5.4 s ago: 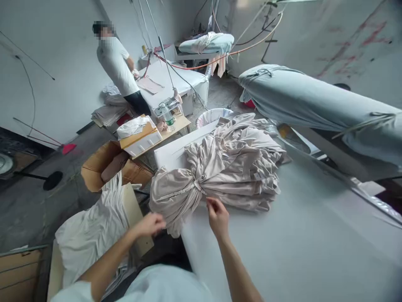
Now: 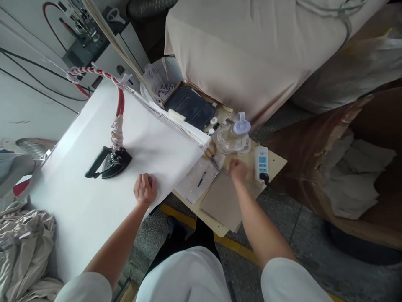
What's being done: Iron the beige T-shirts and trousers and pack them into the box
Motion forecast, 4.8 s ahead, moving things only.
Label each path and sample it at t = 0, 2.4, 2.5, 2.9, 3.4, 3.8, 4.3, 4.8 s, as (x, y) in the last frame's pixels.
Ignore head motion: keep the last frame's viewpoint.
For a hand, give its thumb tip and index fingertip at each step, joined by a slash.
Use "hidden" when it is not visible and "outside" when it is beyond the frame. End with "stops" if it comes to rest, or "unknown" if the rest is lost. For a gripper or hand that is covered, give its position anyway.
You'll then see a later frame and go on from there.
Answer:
black pen: (202, 179) (245, 186) (221, 182) (202, 171) stops
clear water bottle with purple lid: (234, 135) (234, 135) (234, 135) (234, 134) (252, 121) (325, 188) outside outside
right hand: (231, 158)/(228, 163) (233, 179)/(232, 183) (218, 178)/(221, 184) (227, 137)/(247, 125) (241, 124)/(262, 118) (334, 216)/outside unknown

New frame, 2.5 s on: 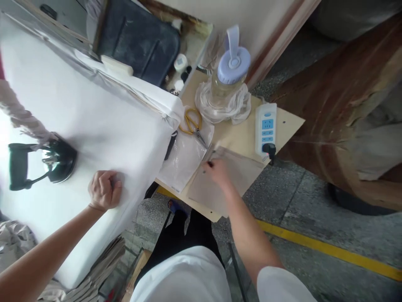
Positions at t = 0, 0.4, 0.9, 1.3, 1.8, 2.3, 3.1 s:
black pen: (210, 164) (186, 153) (186, 153) (186, 153) (186, 153) (186, 153) hidden
clear water bottle with purple lid: (227, 82) (216, 89) (245, 44) hidden hidden hidden hidden
right hand: (202, 161)/(207, 169) (201, 94)/(236, 61) (213, 43)/(269, 2) unknown

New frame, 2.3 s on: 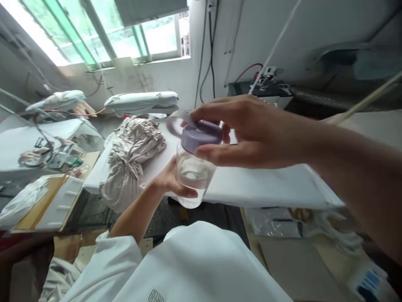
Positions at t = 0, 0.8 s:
clear water bottle with purple lid: (197, 164) (180, 162)
left hand: (198, 197)/(207, 162) (187, 187)/(178, 157)
right hand: (195, 145)/(193, 129) (150, 138)/(160, 130)

